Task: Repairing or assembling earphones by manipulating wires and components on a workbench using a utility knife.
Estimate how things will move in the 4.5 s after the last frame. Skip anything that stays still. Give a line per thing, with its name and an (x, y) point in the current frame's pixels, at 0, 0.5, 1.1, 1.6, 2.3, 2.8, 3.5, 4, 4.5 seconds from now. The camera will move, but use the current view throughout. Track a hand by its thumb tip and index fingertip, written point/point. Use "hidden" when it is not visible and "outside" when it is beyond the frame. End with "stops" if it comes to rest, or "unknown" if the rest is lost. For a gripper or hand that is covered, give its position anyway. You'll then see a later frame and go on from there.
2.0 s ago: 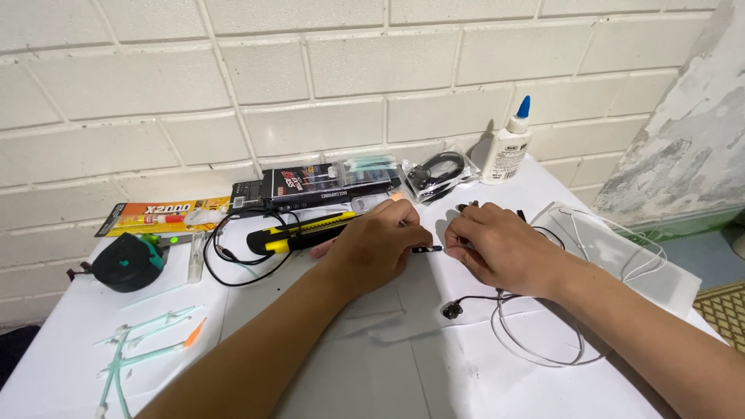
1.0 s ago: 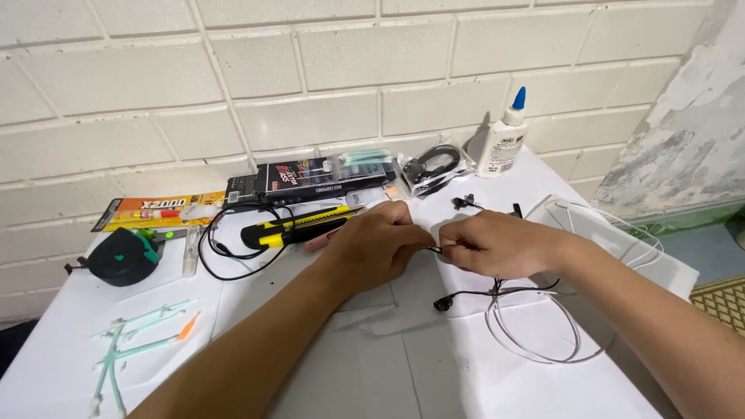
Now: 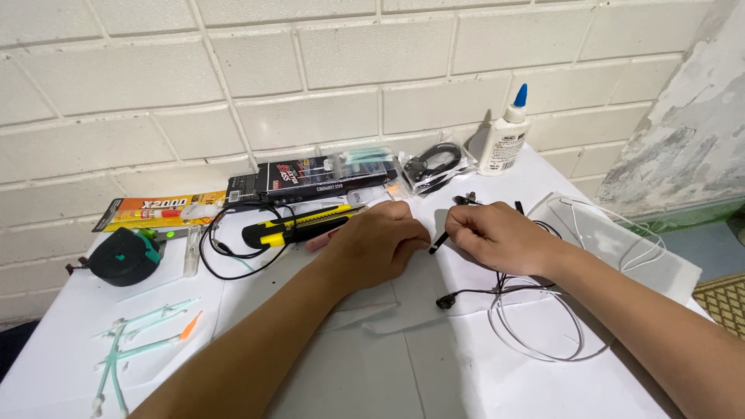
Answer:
small black earphone remote casing: (439, 242) (441, 240) (440, 243) (439, 241) (438, 244) (437, 247) (440, 243) (443, 241) (448, 229)
left hand: (421, 239)/(422, 241) (426, 239)/(426, 242) (424, 242)/(430, 247) (428, 241)/(424, 242) (425, 236)/(426, 240) (422, 238)/(429, 246) (424, 240)/(428, 237) (426, 228)/(418, 233) (423, 220)/(430, 220)
right hand: (459, 232)/(472, 246) (457, 230)/(466, 242) (453, 229)/(459, 242) (453, 230)/(456, 241) (453, 233)/(455, 243) (453, 233)/(455, 244) (455, 231)/(457, 243) (450, 256)/(454, 258) (446, 247)/(445, 223)

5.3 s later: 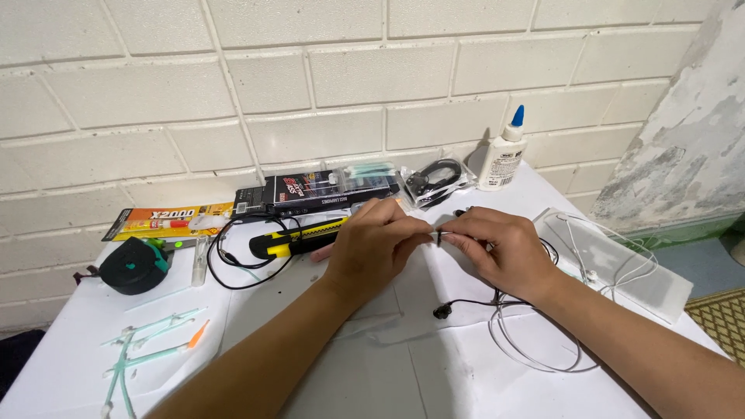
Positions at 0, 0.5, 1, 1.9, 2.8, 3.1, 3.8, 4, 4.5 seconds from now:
left hand: (424, 231)/(431, 230) (418, 224)/(432, 224) (426, 246)/(452, 210) (427, 243)/(444, 218) (424, 238)/(433, 223) (428, 230)/(431, 229) (433, 226)/(435, 220) (434, 226)/(436, 222) (428, 219)/(439, 235)
right hand: (448, 233)/(439, 230) (445, 244)/(435, 244) (441, 252)/(439, 250) (443, 241)/(437, 229) (448, 237)/(450, 235) (450, 228)/(452, 228) (453, 220)/(453, 231) (455, 228)/(455, 235) (456, 238)/(451, 241)

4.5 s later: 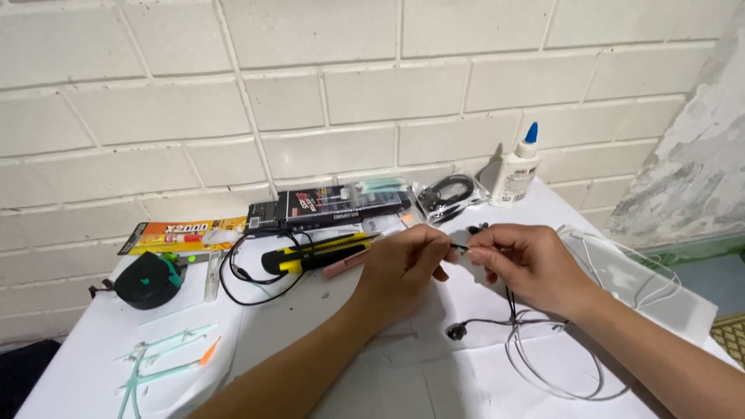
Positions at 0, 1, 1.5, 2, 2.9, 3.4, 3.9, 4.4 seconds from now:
small black earphone remote casing: (459, 247) (463, 255) (460, 290) (461, 291) (462, 281) (463, 278) (458, 274) (452, 274)
small translucent tape strip: hidden (518, 198) (463, 245) (460, 272) (453, 274) (441, 275) hidden hidden
left hand: (443, 235)/(454, 252) (452, 251)/(457, 252) (468, 266)/(464, 238) (452, 273)/(463, 274) (452, 281)/(448, 274) (453, 281)/(449, 277) (450, 269)/(451, 261) (446, 266)/(446, 258)
right hand: (471, 255)/(466, 258) (530, 203)/(524, 196) (474, 253)/(469, 241) (474, 300)/(470, 288) (471, 277)/(490, 287) (471, 275)/(486, 289) (467, 271)/(477, 276) (466, 272)/(474, 280)

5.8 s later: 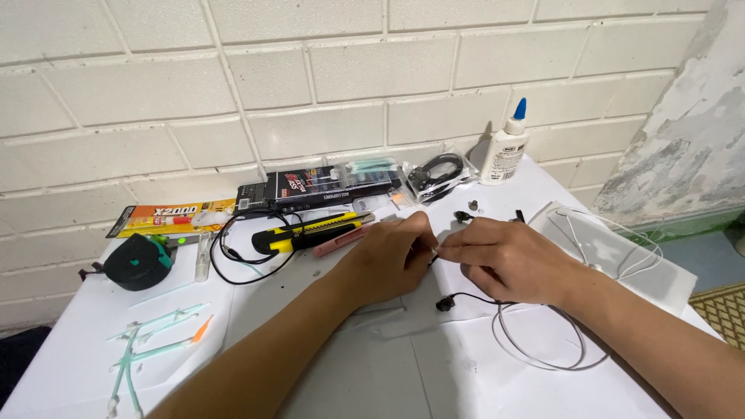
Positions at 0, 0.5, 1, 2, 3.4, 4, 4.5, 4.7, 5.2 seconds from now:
small black earphone remote casing: (433, 260) (433, 260) hidden hidden (422, 259) (424, 257) (429, 253) (431, 251) (438, 233)
left hand: (429, 254)/(432, 245) (423, 254)/(431, 249) (432, 253)/(441, 249) (426, 247)/(425, 242) (424, 245)/(423, 241) (422, 246)/(424, 243) (421, 246)/(425, 246) (421, 242)/(427, 242) (414, 237)/(416, 239)
right hand: (461, 259)/(445, 262) (462, 270)/(443, 269) (458, 271)/(459, 258) (453, 274)/(448, 278) (459, 271)/(447, 268) (454, 265)/(442, 257) (439, 254)/(442, 254) (442, 251)/(448, 251) (454, 245)/(451, 235)

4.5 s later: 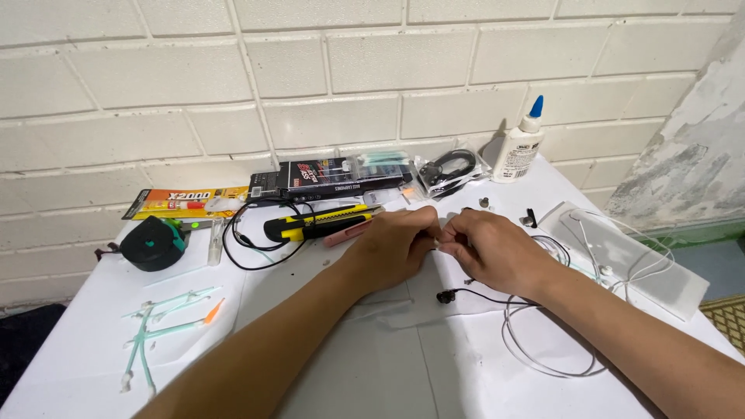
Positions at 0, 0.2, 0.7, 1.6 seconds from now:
small black earphone remote casing: (438, 246) (440, 244) (448, 227) (446, 215)
left hand: (431, 239)/(435, 239) (431, 235)/(437, 235) (424, 230)/(426, 231) (432, 223)/(421, 234)
right hand: (448, 247)/(451, 248) (451, 245)/(458, 245) (463, 239)/(461, 229) (464, 229)/(468, 217)

